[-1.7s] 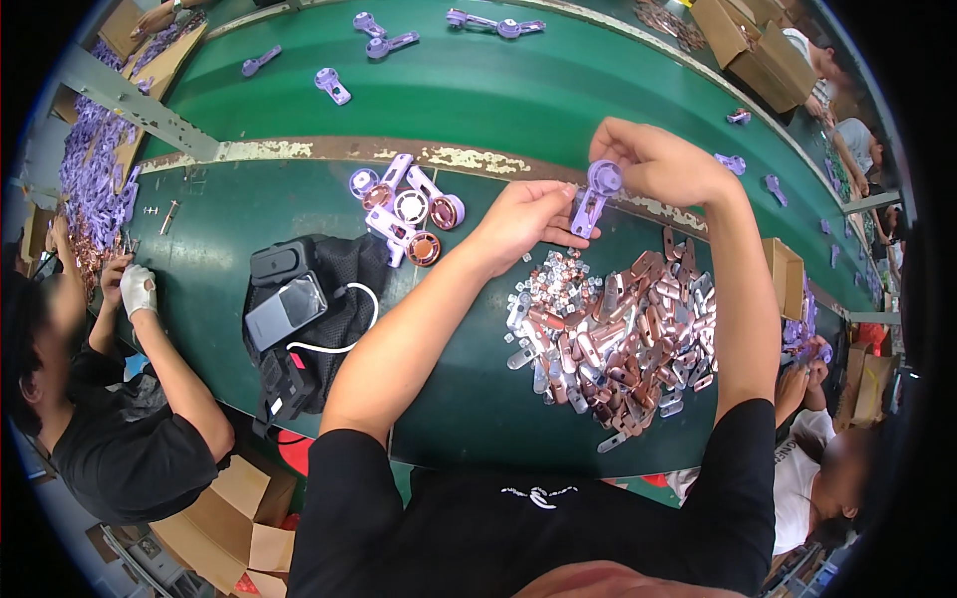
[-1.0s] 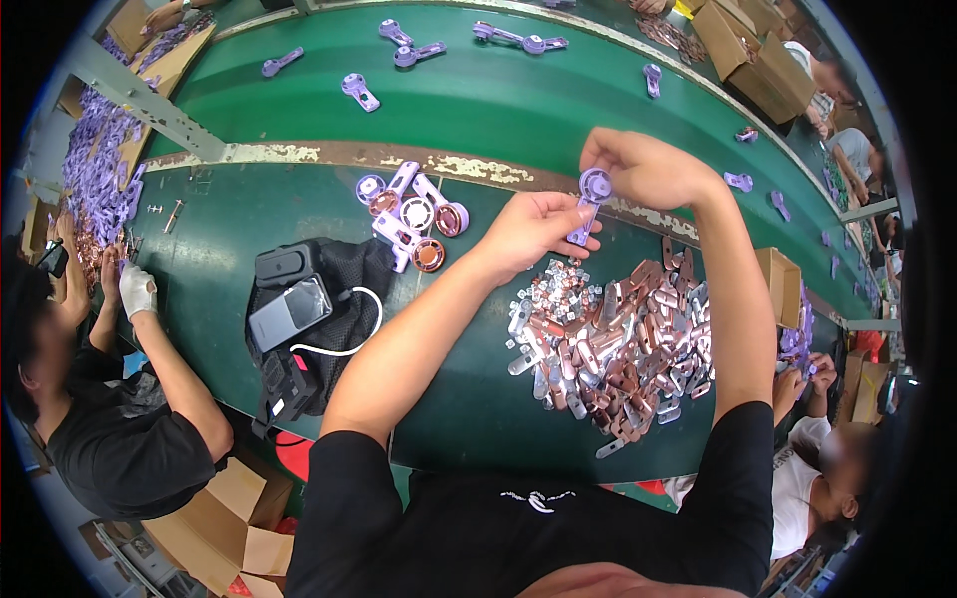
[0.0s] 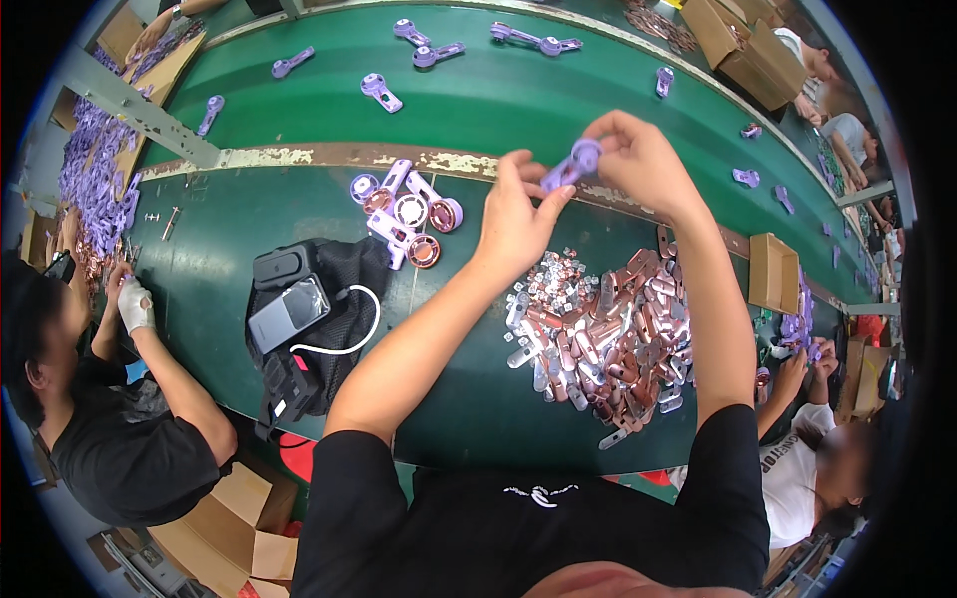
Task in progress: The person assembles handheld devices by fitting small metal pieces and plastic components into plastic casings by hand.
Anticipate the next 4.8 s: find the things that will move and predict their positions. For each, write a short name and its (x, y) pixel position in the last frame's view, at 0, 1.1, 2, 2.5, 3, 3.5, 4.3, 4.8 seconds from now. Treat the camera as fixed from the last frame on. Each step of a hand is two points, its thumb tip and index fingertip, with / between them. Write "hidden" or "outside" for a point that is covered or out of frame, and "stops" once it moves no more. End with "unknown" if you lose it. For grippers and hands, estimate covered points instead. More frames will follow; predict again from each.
purple plastic fan casing: (571, 166) (660, 127) stops
purple plastic fan casing: (381, 93) (381, 93) (381, 93) (381, 93) (381, 93) (517, 111) (555, 170) (554, 170)
small metallic cover plate: hidden (560, 175) (578, 199) (599, 207) (576, 192) (572, 193) hidden hidden
left hand: (569, 193)/(535, 164) (564, 178)/(568, 181) (571, 207)/(573, 192) (588, 225)/(594, 204) (573, 205)/(574, 203) (566, 199)/(577, 196) (549, 184)/(573, 184) (549, 182)/(573, 183)
right hand: (602, 159)/(594, 145) (600, 231)/(601, 223) (591, 241)/(594, 241) (604, 210)/(612, 196) (578, 115)/(582, 104) (513, 103)/(514, 81) (560, 159)/(569, 135) (563, 161)/(575, 140)

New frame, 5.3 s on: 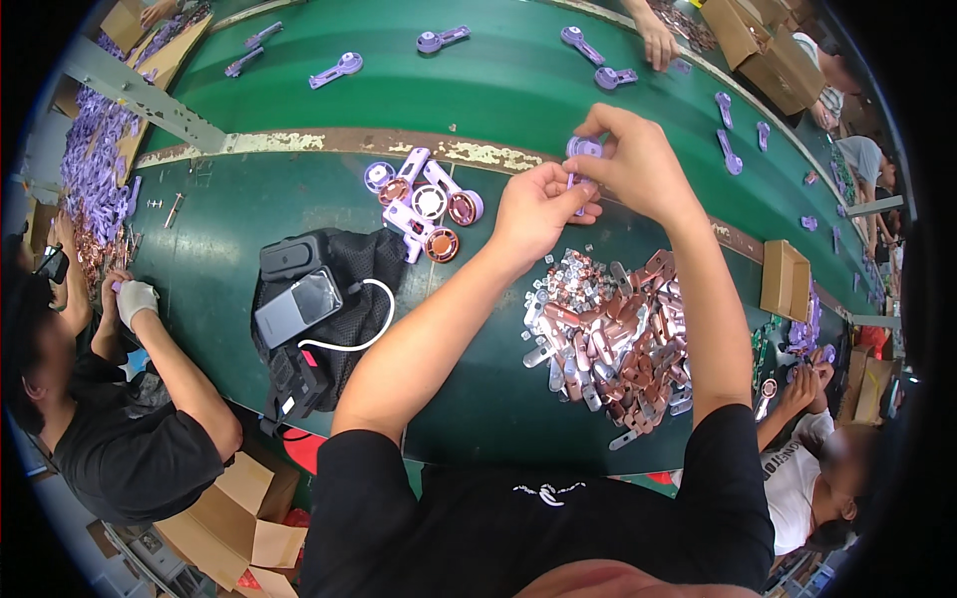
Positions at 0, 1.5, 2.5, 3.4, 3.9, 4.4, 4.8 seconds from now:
purple plastic fan casing: (582, 164) (715, 140) stops
small metallic cover plate: hidden hidden (597, 195) (589, 221) (592, 221) stops
left hand: (588, 184)/(590, 178) (605, 218)/(601, 198) (584, 200)/(588, 180) (599, 239)/(600, 228) (602, 249)/(606, 238) (595, 250)/(604, 241) (597, 229)/(597, 222)
right hand: (582, 163)/(595, 141) (629, 275)/(639, 269) (613, 217)/(614, 211) (614, 225)/(614, 215) (618, 237)/(615, 226) (617, 235)/(611, 229) (693, 135)/(683, 110)

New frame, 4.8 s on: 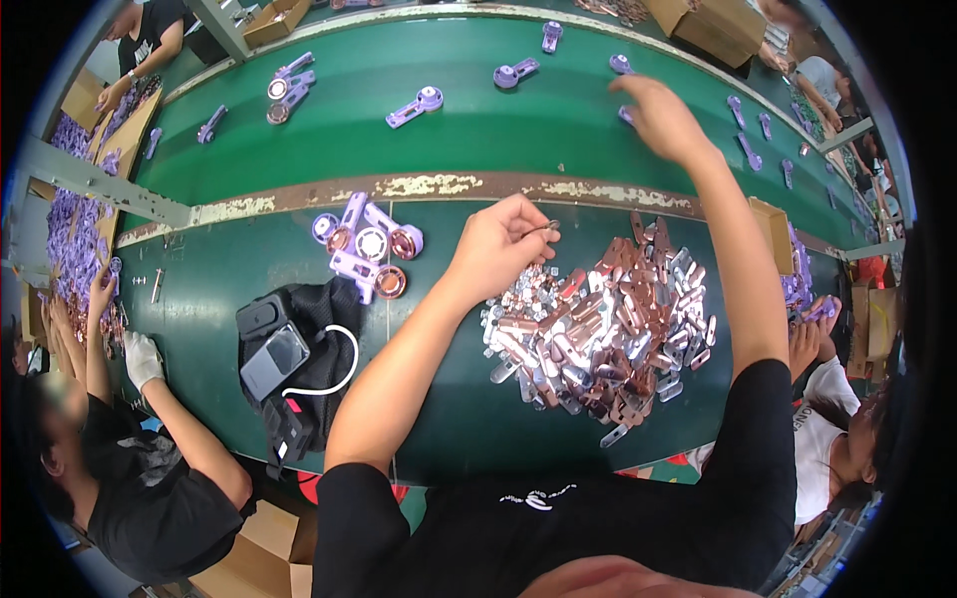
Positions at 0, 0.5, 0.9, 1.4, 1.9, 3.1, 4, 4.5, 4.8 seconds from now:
purple plastic fan casing: (622, 66) (621, 67) (572, 94) (580, 112) (557, 91) (570, 249) stops
purple plastic fan casing: (516, 72) (516, 72) (516, 72) (538, 79) (528, 105) (517, 233) (483, 175) (463, 218) (468, 213)
small metallic cover plate: (544, 227) (544, 230) (545, 218) (544, 205) (544, 198) (490, 177) (500, 186) stops
left hand: (546, 235)/(545, 228) (546, 235)/(545, 228) (546, 224)/(544, 218) (544, 213)/(541, 206) (543, 207)/(542, 201) (497, 183)/(494, 169) (475, 166)/(511, 173) (486, 175)/(512, 171) (492, 180)/(514, 169)
right hand: (633, 117)/(617, 94) (606, 70)/(623, 48) (581, 107)/(573, 82) (554, 64)/(587, 70) (555, 110)/(557, 87) (539, 179)/(538, 165) (574, 105)/(541, 100) (513, 187)/(511, 173) (509, 182)/(514, 173)

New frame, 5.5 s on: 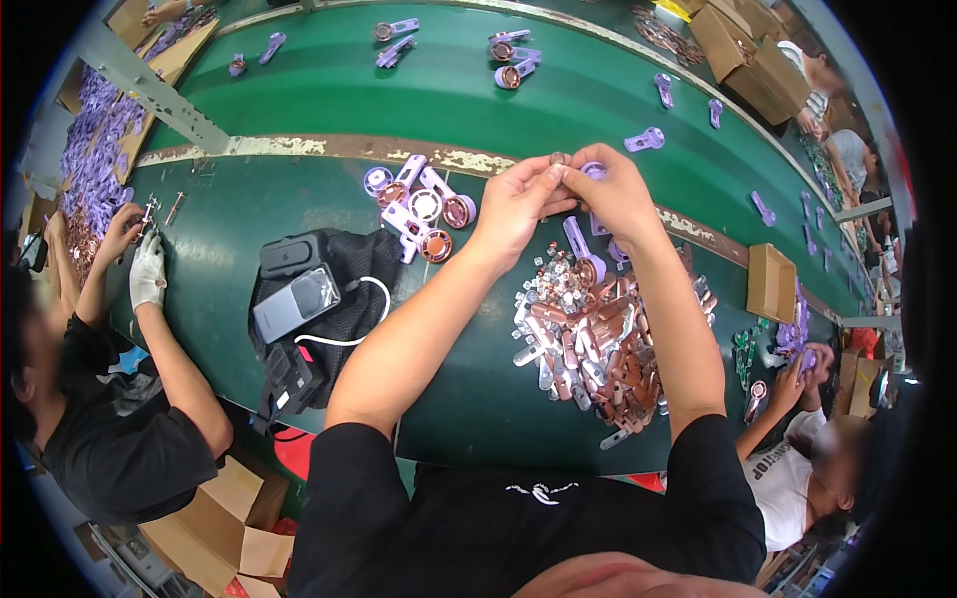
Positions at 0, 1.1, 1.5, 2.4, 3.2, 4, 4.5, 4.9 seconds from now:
purple plastic fan casing: (595, 191) (571, 168) (567, 167) (581, 166) (583, 169) (588, 166) (613, 166) (677, 180)
left hand: (551, 166)/(565, 159) (556, 165)/(580, 173) (574, 184)/(580, 179) (573, 186)/(580, 177) (583, 185)/(587, 176) (589, 188)/(594, 175) (575, 192)/(575, 189) (617, 199)/(610, 193)
right hand: (563, 170)/(570, 167) (579, 127)/(558, 130) (570, 132)/(554, 132) (570, 136)/(556, 134) (582, 131)/(565, 129) (590, 131)/(572, 130) (582, 156)/(578, 148) (640, 159)/(636, 152)

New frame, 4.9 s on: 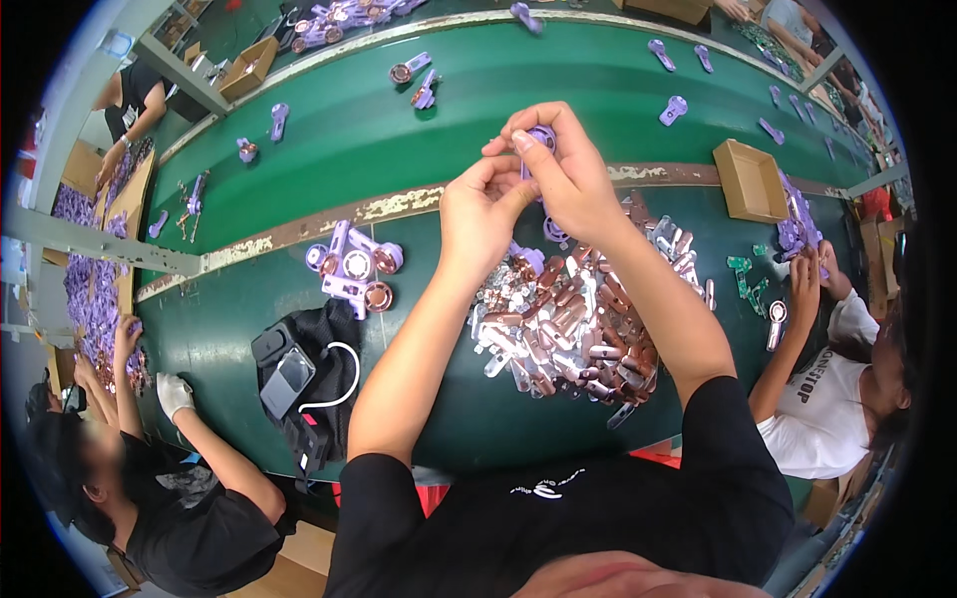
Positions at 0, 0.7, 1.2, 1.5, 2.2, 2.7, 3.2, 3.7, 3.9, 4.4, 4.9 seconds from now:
purple plastic fan casing: (535, 149) (511, 101) (560, 110) stops
purple plastic fan casing: (673, 109) (681, 125) (686, 137) (666, 200) (644, 244) stops
small metallic cover plate: hidden hidden hidden hidden hidden hidden hidden hidden (524, 244) (497, 227) (520, 240)
left hand: (531, 180)/(524, 177) (503, 116)/(464, 108) (475, 213)/(470, 203) (454, 218)/(452, 213) (457, 220)/(455, 218) (458, 220)/(456, 217) (463, 220)/(460, 217) (525, 238)/(521, 212) (513, 235)/(516, 209) (500, 230)/(496, 205) (521, 249)/(522, 227)
right hand: (521, 136)/(516, 130) (665, 89)/(679, 85) (681, 110)/(665, 96) (638, 161)/(639, 166) (624, 198)/(633, 193) (634, 189)/(639, 186) (619, 203)/(637, 201) (538, 248)/(548, 236) (532, 267)/(535, 243) (575, 237)/(572, 226) (566, 241)/(570, 232)

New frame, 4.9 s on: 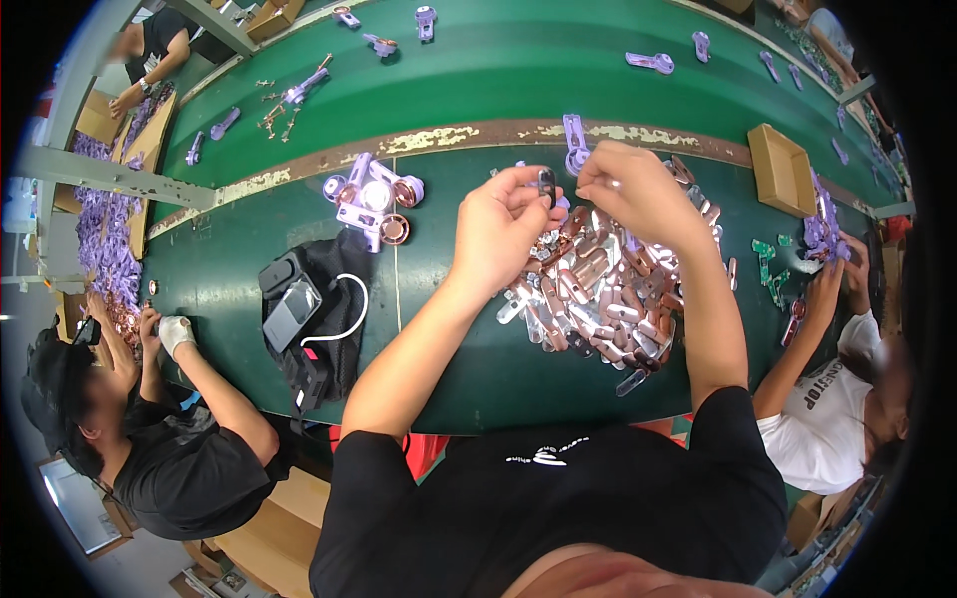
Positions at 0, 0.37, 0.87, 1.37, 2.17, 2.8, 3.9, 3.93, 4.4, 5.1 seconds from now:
purple plastic fan casing: (632, 239) (626, 226) (616, 206) (602, 215) (590, 214) (607, 104) (635, 48) stops
small metallic cover plate: (546, 188) (568, 204) (548, 200) (579, 220) hidden hidden hidden hidden hidden hidden
small metallic cover plate: hidden hidden hidden hidden hidden hidden (570, 193) (565, 189) (518, 139) (539, 151)
left hand: (546, 197)/(548, 175) (565, 215)/(572, 200) (549, 182)/(558, 197) (563, 191)/(593, 210) (595, 234)/(601, 234) (552, 148)/(503, 116) (569, 200)/(570, 171) (567, 198)/(568, 171) (512, 154)/(506, 146) (532, 164)/(527, 156)
right hand: (592, 194)/(598, 186) (579, 201)/(587, 189) (630, 213)/(611, 174) (604, 192)/(584, 168) (589, 209)/(566, 180) (606, 131)/(619, 90) (597, 195)/(594, 181) (592, 194)/(589, 180) (601, 220)/(596, 213) (596, 217)/(596, 217)

